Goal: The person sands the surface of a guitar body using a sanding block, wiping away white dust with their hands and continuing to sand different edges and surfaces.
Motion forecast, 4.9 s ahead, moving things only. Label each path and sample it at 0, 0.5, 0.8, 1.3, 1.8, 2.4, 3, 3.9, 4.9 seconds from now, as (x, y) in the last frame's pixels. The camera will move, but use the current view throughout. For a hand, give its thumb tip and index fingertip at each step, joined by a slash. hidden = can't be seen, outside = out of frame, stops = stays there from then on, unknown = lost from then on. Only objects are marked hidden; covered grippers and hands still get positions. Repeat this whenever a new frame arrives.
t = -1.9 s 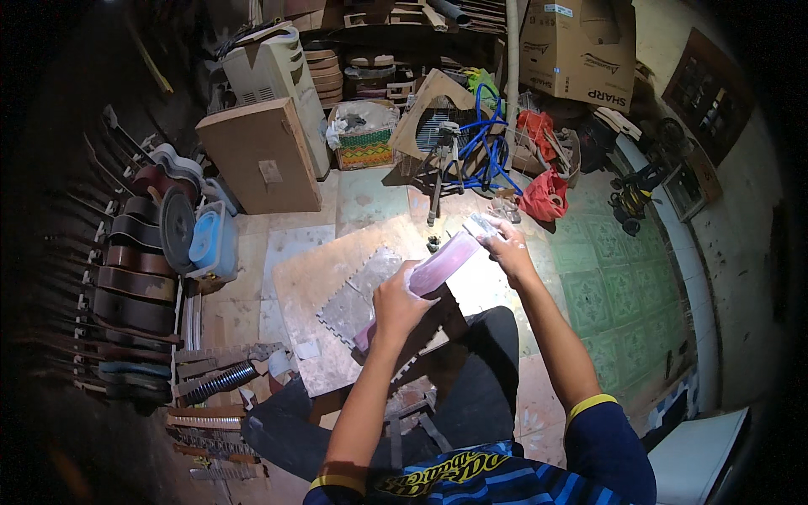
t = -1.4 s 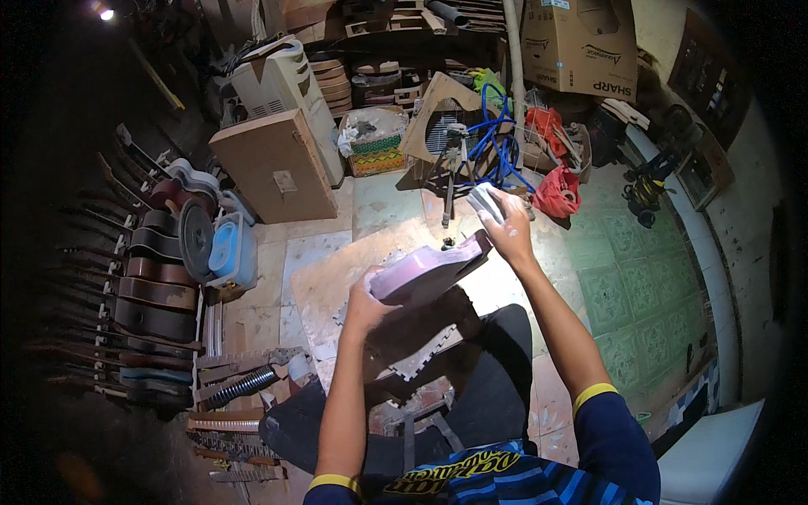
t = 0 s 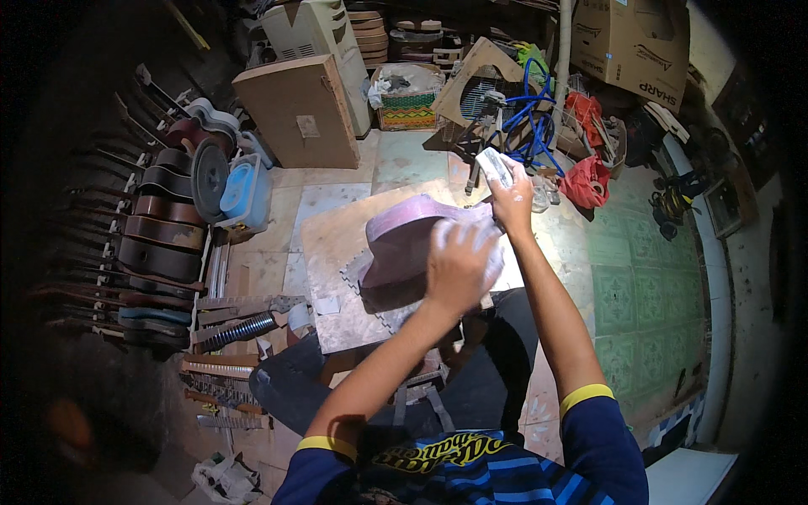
pink-purple guitar body: (414, 242) (428, 235) (424, 229) (422, 234) (429, 230) (415, 238) (405, 239) (412, 241) (418, 237)
left hand: (493, 255)/(486, 232) (420, 184)/(411, 176) (383, 178)/(381, 180) (369, 265)/(365, 256) (399, 248)/(375, 238) (481, 232)/(463, 200) (455, 227)/(442, 202) (465, 246)/(464, 210) (491, 272)/(488, 261)
right hand: (491, 175)/(501, 159) (486, 170)/(496, 155) (488, 165)/(498, 151) (498, 168)/(503, 156) (507, 172)/(510, 159) (506, 174)/(511, 161) (505, 181)/(511, 168) (498, 180)/(508, 169) (497, 180)/(507, 167)

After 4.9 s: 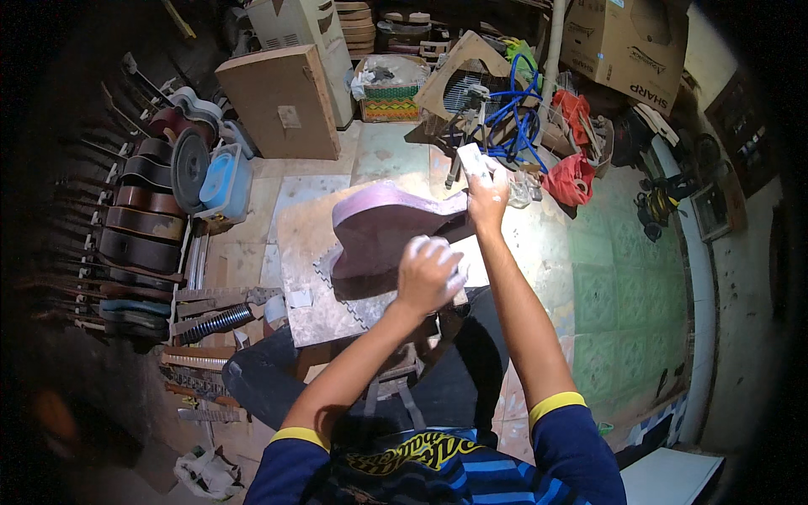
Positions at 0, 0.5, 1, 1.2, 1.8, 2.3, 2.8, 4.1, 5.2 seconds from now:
gray-white sanding block: (473, 163) (454, 164) hidden hidden hidden (437, 301) (459, 258) (458, 221) (436, 232)
left hand: (463, 268)/(459, 257) (410, 188)/(388, 173) (409, 162)/(386, 155) (401, 156)/(377, 153) (397, 156)/(373, 147) (394, 163)/(377, 158) (399, 181)/(380, 176) (414, 185)/(392, 171) (401, 190)/(389, 178)
right hand: (473, 173)/(483, 161) (448, 179)/(466, 153) outside/(200, 489) outside/(169, 503) (189, 424)/(159, 384) (436, 305)/(441, 287) (461, 262)/(463, 248) (456, 226)/(472, 215) (441, 233)/(442, 222)

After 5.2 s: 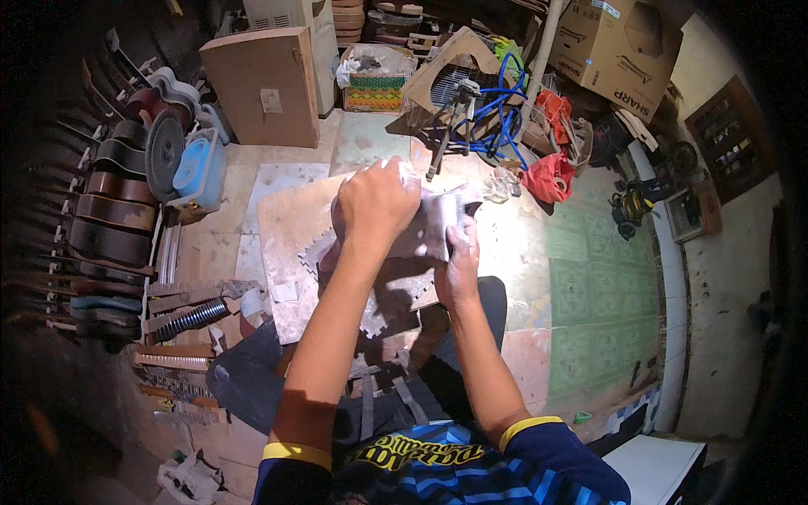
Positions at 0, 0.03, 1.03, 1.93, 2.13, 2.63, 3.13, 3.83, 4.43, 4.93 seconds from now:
pink-purple guitar body: (401, 234) (401, 234) (403, 220) (387, 221) (370, 236) (390, 259) (404, 250) stops
gray-white sanding block: (441, 223) (438, 227) (403, 315) (448, 275) (451, 231) (463, 233) (472, 249) (452, 252) (485, 244) (466, 252)
left hand: (409, 179)/(394, 166) (409, 178)/(394, 167) (408, 182)/(391, 168) (409, 207)/(388, 176) (389, 226)/(371, 188) (419, 252)/(412, 215) (434, 245)/(428, 219) (426, 230)/(427, 220) (427, 226)/(428, 216) (432, 215)/(427, 213)
right hand: (447, 225)/(446, 214) (450, 225)/(451, 214) (410, 309)/(406, 309) (441, 279)/(451, 270) (447, 238)/(468, 222) (456, 237)/(474, 228) (458, 245)/(478, 243) (449, 249)/(465, 250) (468, 246)/(483, 240) (454, 248)/(474, 251)

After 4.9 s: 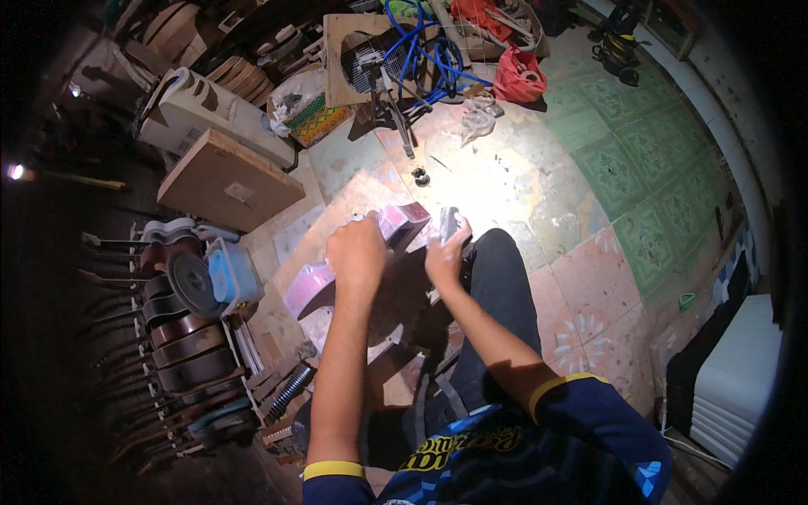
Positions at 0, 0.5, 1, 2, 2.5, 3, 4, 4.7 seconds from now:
pink-purple guitar body: (366, 271) (348, 269) (332, 286) (363, 343) (363, 342) (357, 339) (362, 330) (365, 330)
gray-white sanding block: (446, 227) (464, 223) (427, 243) (438, 323) (448, 302) (440, 297) (463, 254) (446, 276)
left hand: (372, 230)/(371, 227) (349, 245)/(348, 235) (345, 286)/(333, 251) (401, 356)/(394, 326) (402, 361)/(393, 326) (394, 353)/(384, 323) (390, 358)/(377, 314) (397, 363)/(382, 319)
right hand: (430, 232)/(455, 220) (452, 224)/(469, 214) (423, 243)/(432, 227) (442, 334)/(438, 304) (451, 324)/(449, 297) (439, 323)/(442, 295) (454, 268)/(464, 245) (447, 293)/(448, 264)

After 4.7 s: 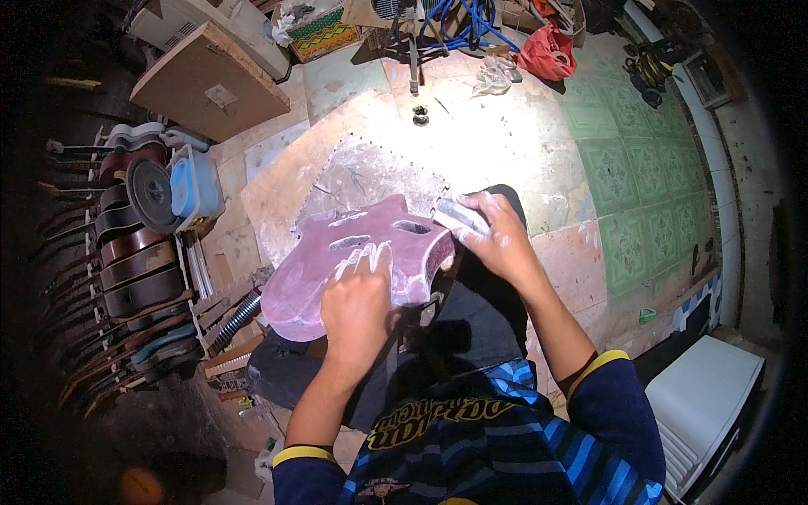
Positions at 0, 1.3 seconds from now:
left hand: (384, 308)/(377, 253) (373, 282)/(371, 234)
right hand: (457, 239)/(464, 207) (446, 218)/(463, 198)

